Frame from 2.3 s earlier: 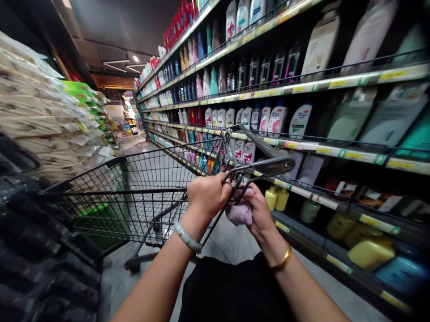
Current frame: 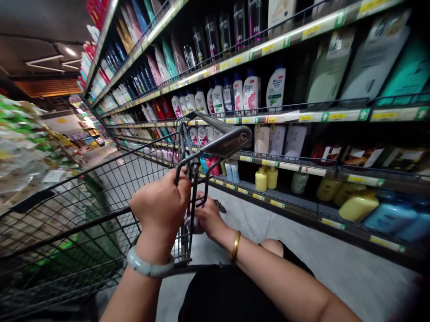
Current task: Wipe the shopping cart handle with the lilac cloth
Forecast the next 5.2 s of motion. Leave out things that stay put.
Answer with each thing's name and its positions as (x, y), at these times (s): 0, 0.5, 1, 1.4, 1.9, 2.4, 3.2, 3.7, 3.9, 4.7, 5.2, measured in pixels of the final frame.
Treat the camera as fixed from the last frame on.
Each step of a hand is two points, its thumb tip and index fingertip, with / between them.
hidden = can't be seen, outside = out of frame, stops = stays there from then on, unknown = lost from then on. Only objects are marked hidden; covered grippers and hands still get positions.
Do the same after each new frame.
black wire shopping cart: (111, 210) (148, 194) (140, 197) (135, 207) (135, 207) (136, 213) (140, 205) (140, 208) (136, 210) (114, 232) (131, 201)
lilac cloth: (203, 208) (207, 203) (223, 201) (229, 169) (223, 173) (212, 176) (214, 174) (211, 169) (200, 174) (196, 191) (194, 198)
left hand: (179, 172)/(175, 173) (208, 150)/(201, 158) (220, 153)/(212, 148) (199, 162)/(186, 172) (206, 156)/(199, 159) (185, 168)/(174, 183) (192, 164)/(181, 178) (192, 166)/(180, 180) (191, 166)/(180, 179) (171, 185)/(165, 196) (157, 200)/(141, 221)

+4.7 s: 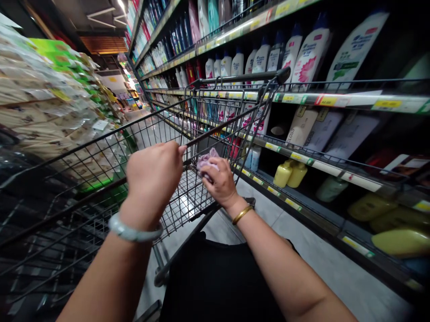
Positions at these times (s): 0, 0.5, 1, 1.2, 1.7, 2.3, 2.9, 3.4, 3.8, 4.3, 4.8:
black wire shopping cart: (121, 179) (141, 155) (141, 146) (156, 140) (155, 136) (154, 137) (156, 136) (145, 162) (149, 163) (152, 162) (152, 162)
lilac cloth: (208, 165) (204, 171) (215, 168) (206, 171) (205, 164) (206, 160) (202, 168) (207, 166) (208, 173) (204, 189) (199, 170)
left hand: (182, 149)/(175, 160) (165, 160)/(150, 177) (167, 152)/(156, 170) (174, 146)/(164, 162) (185, 138)/(173, 153) (186, 138)/(175, 153) (189, 137)/(177, 153) (193, 136)/(182, 147) (198, 134)/(187, 142) stops
right hand: (206, 174)/(201, 171) (205, 180)/(200, 177) (216, 173)/(211, 169) (207, 174)/(202, 169) (205, 166)/(201, 162) (207, 160)/(212, 149) (203, 169)/(204, 163) (207, 166)/(210, 158) (207, 176)/(209, 169) (203, 188)/(204, 183) (200, 177)/(204, 169)

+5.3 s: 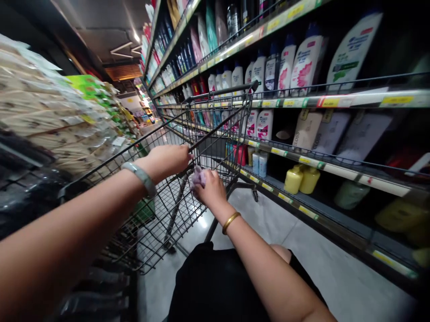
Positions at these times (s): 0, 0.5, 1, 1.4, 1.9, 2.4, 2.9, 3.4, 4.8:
black wire shopping cart: (165, 192) (165, 194) (168, 188) (167, 186) (163, 189) (165, 191) (161, 186) (153, 185) (150, 187)
lilac cloth: (198, 179) (192, 180) (192, 159) (194, 168) (190, 166) (189, 163) (190, 163) (193, 162) (186, 175)
left hand: (191, 158)/(184, 160) (181, 164)/(173, 173) (190, 156)/(186, 162) (191, 150)/(188, 161) (187, 156)/(187, 165) (186, 156)/(184, 165) (187, 150)/(185, 158) (187, 157)/(186, 155) (186, 151)/(183, 161)
right hand: (196, 184)/(199, 175) (191, 188)/(189, 177) (192, 173)/(190, 160) (196, 176)/(196, 165) (191, 175)/(190, 160) (191, 172)/(186, 159) (189, 173)/(187, 161) (193, 169)/(193, 158) (185, 177)/(190, 167)

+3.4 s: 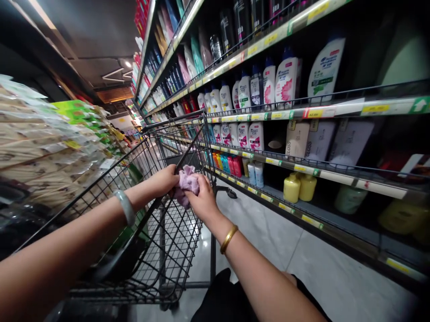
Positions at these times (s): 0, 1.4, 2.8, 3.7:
black wire shopping cart: (144, 215) (141, 217) (144, 190) (142, 192)
lilac cloth: (187, 183) (181, 199) (195, 209) (186, 203)
left hand: (181, 178)/(180, 175) (180, 172)/(177, 183) (170, 200)/(161, 201) (168, 199)/(166, 201)
right hand: (188, 191)/(188, 179) (180, 201)/(186, 189) (195, 206)/(197, 200) (180, 205)/(187, 192)

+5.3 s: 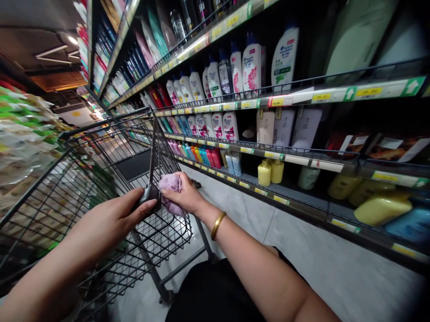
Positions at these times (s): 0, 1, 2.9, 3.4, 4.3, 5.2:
black wire shopping cart: (114, 188) (104, 186) (112, 188) (113, 190) (113, 185) (103, 190)
lilac cloth: (171, 191) (185, 174) hidden (199, 176) (196, 168) (186, 176)
left hand: (154, 202)/(145, 206) (168, 185)/(161, 189) (168, 174)/(157, 189) (171, 170)/(163, 183) (180, 160)/(176, 163) (158, 182)/(163, 178)
right hand: (162, 192)/(170, 177) (179, 171)/(186, 164) unknown

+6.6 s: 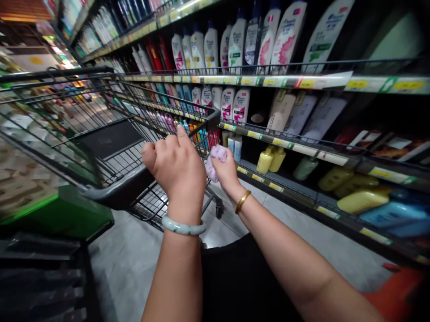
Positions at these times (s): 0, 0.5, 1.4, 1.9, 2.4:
black wire shopping cart: (118, 139) (140, 138) (143, 136) (151, 141) (162, 141)
lilac cloth: (216, 159) (220, 155) (220, 157) (228, 143) (233, 146)
left hand: (189, 142)/(181, 127) (213, 140)/(188, 119) (187, 142)/(172, 156) (218, 139)/(209, 149) (225, 139)/(213, 153)
right hand: (212, 158)/(215, 149) (215, 154)/(219, 147) (218, 157)/(222, 151) (226, 147)/(231, 138) (228, 149)/(233, 141)

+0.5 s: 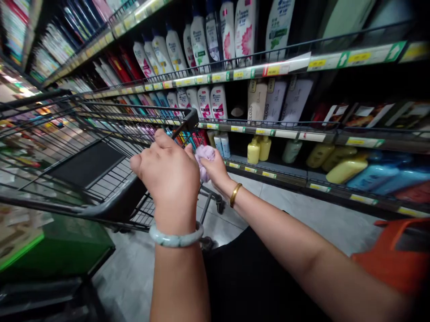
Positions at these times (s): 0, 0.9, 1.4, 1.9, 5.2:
black wire shopping cart: (107, 161) (111, 158) (117, 163) (130, 159) (125, 168)
lilac cloth: (205, 158) (205, 160) (209, 145) (214, 147) (243, 160)
left hand: (188, 147)/(159, 131) (161, 154)/(151, 171) (191, 145)/(187, 156) (199, 144)/(191, 159) (203, 128)/(201, 143)
right hand: (199, 158)/(203, 150) (203, 160)/(207, 153) (208, 149)/(211, 140) (210, 151)/(213, 142) (238, 151)/(238, 150)

